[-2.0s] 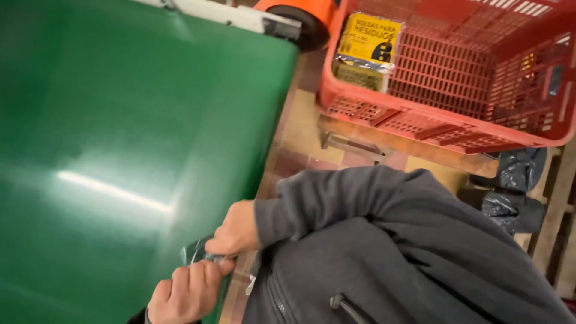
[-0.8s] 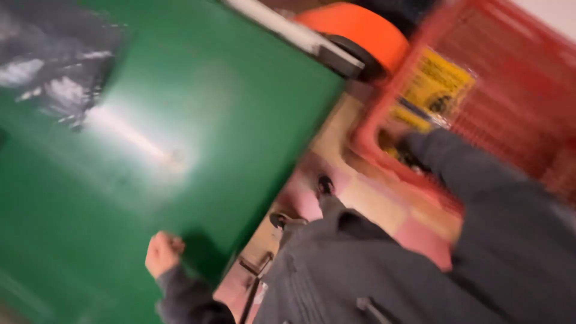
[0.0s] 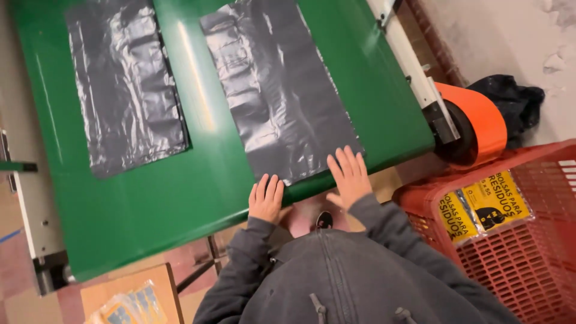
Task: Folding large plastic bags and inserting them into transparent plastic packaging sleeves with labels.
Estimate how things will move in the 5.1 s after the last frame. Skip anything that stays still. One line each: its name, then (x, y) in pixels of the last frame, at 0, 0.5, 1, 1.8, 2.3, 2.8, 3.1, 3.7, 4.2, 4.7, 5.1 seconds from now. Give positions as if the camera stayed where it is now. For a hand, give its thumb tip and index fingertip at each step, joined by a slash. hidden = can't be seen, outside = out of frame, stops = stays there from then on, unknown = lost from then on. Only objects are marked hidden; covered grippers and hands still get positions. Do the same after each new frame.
black plastic bag: (281, 90) (310, 106) (320, 94) (316, 45) (318, 35) (313, 60) (311, 60) (310, 84) (321, 88) (347, 110) (354, 103)
left hand: (296, 204)/(282, 179) (318, 192)/(308, 166) (319, 175)/(312, 166) (256, 13)/(251, 17) (276, 25)/(295, 24) (267, 69)/(266, 67) (283, 75)/(256, 44) (274, 99)/(272, 100) (316, 123)/(303, 90) (320, 106)/(332, 128) (321, 92)/(313, 100)
right hand: (331, 197)/(329, 157) (361, 145)/(382, 134) (387, 133)/(405, 115) outside outside (349, 74)/(339, 66) (321, 22)/outside (332, 81)/(330, 81) (308, 98)/(310, 70) (353, 140)/(350, 138) (367, 110)/(367, 106)

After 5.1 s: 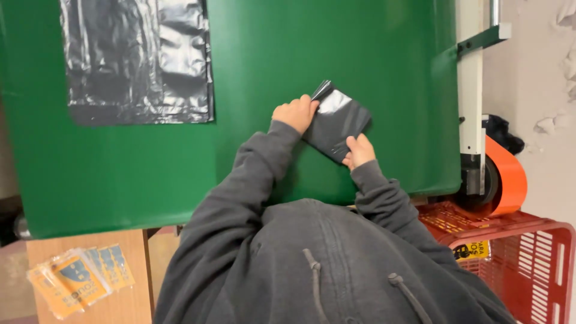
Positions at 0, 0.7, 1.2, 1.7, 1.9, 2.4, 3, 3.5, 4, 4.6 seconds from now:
black plastic bag: (337, 123) (326, 118) stops
black plastic bag: (138, 54) (57, 24) (75, 87) (222, 77) (226, 75) (217, 88) (245, 115) (229, 111) (236, 116) (217, 111)
left hand: (315, 104)/(302, 109) (177, 112)/(157, 86) (106, 184)/(110, 172) (186, 40)/(180, 31) (194, 44)/(182, 34) (161, 49)/(212, 70) (239, 119)/(238, 94) (202, 158)/(199, 153) (211, 96)/(219, 117) (227, 106)/(215, 101)
right hand: (349, 137)/(350, 133) (193, 75)/(193, 61) (223, 160)/(216, 155) (283, 69)/(291, 62) (275, 60)/(290, 36) (266, 91)/(260, 83) (215, 122)/(230, 87) (207, 166)/(207, 134) (253, 143)/(252, 138) (268, 144)/(271, 140)

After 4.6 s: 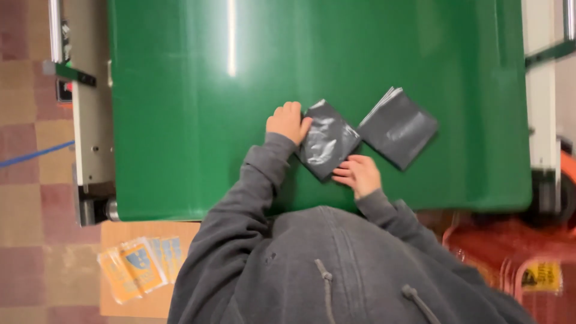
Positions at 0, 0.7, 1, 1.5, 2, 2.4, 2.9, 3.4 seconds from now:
black plastic bag: (328, 140) (318, 147) (332, 143) (342, 184) (331, 182) (310, 184) (289, 192) (296, 186)
clear sleeve with yellow label: hidden (128, 275) (133, 272) (209, 175) (267, 143) (269, 141) (267, 145) (270, 150)
left hand: (309, 124)/(297, 118) (161, 275)/(154, 278) (153, 275)/(153, 277) (230, 193)/(231, 190) (293, 162)/(286, 159) (302, 162)/(293, 145) (297, 158)/(298, 152) (284, 171)/(281, 171)
right hand: (351, 162)/(354, 158) (323, 140)/(326, 129) (336, 135)/(340, 130) (354, 172)/(354, 165) (347, 174)/(347, 168) (322, 177)/(324, 168) (295, 178)/(298, 174) (304, 163)/(311, 166)

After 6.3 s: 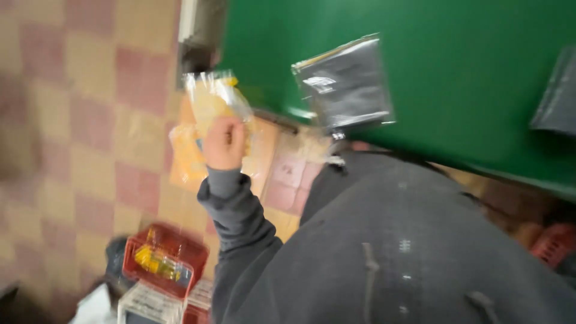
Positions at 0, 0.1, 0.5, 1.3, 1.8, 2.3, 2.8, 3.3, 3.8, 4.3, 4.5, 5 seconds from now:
black plastic bag: hidden (519, 115) (445, 126) (414, 112) (413, 127) (436, 111) (428, 121) (424, 140) (436, 165) (327, 87) (333, 80) (377, 113)
black plastic bag: (346, 86) (346, 86) (346, 86) (346, 86) (346, 86) (346, 86) (346, 86) (346, 86) (346, 86) (346, 86) (346, 86) (422, 124)
clear sleeve with yellow label: (344, 83) (344, 83) (344, 83) (344, 83) (344, 83) (344, 83) (344, 83) (344, 83) (344, 83) (344, 83) (344, 83) (422, 124)
clear sleeve with yellow label: (216, 103) (297, 71) (426, 46) (440, 40) (433, 52) (444, 57) (423, 73) (428, 119) (442, 167) (326, 87) (333, 80) (370, 112)
left hand: (242, 131)/(243, 131) (323, 108)/(323, 105) (440, 78)/(441, 73) (441, 74)/(458, 73) (474, 86)/(482, 80) (425, 89)/(427, 82) (400, 112)/(395, 111) (400, 148)/(392, 151) (401, 156)/(391, 156) (318, 134)/(313, 129) (341, 146)/(337, 128) (404, 153)/(394, 149)

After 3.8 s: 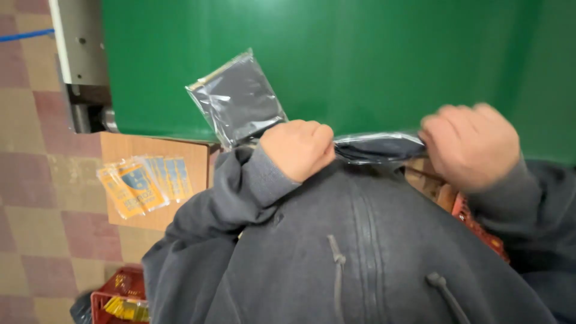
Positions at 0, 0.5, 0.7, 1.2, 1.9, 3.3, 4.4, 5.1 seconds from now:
black plastic bag: (378, 147) (260, 81) (271, 74) (314, 99) (534, 261) hidden hidden hidden
black plastic bag: (238, 101) (238, 101) (238, 101) (314, 103) (541, 263) hidden hidden hidden
clear sleeve with yellow label: (236, 99) (236, 99) (236, 99) (313, 103) (541, 263) hidden hidden hidden
clear sleeve with yellow label: (378, 147) (260, 81) (271, 74) (314, 99) (534, 261) hidden hidden hidden
black plastic bag: hidden hidden hidden hidden hidden outside (459, 17) outside
left hand: (326, 137)/(317, 137) (256, 127)/(250, 121) (285, 137)/(278, 119) (329, 134)/(323, 132) outside (359, 103)/(362, 58) (381, 24)/(367, 20) (452, 2)/outside
right hand: (422, 121)/(427, 127) (303, 78)/(301, 71) (307, 89)/(314, 90) (325, 138)/(326, 111) (535, 274)/(559, 276) (425, 68)/(470, 53) (495, 60)/(517, 51) outside

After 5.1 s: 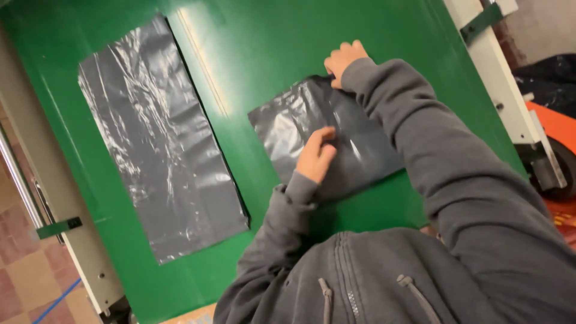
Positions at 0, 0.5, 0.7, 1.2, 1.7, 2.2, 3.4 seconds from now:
black plastic bag: (326, 137) (331, 163) (353, 158) (344, 160) (366, 153) (364, 165) (387, 168)
black plastic bag: (162, 140) (162, 140) (162, 140) (162, 140) (162, 140) (162, 140) (237, 183)
left hand: (325, 149)/(326, 130) (273, 180)/(268, 171) (325, 169)/(312, 151) (326, 209)/(315, 202) (327, 153)/(324, 157) (309, 186)/(296, 180) (234, 260)/(226, 250)
right hand: (335, 83)/(333, 74) (370, 170)/(368, 163) (326, 180)/(326, 153) (344, 183)/(345, 140) (378, 160)/(377, 157) (373, 164)/(386, 144) (310, 200)/(307, 192)

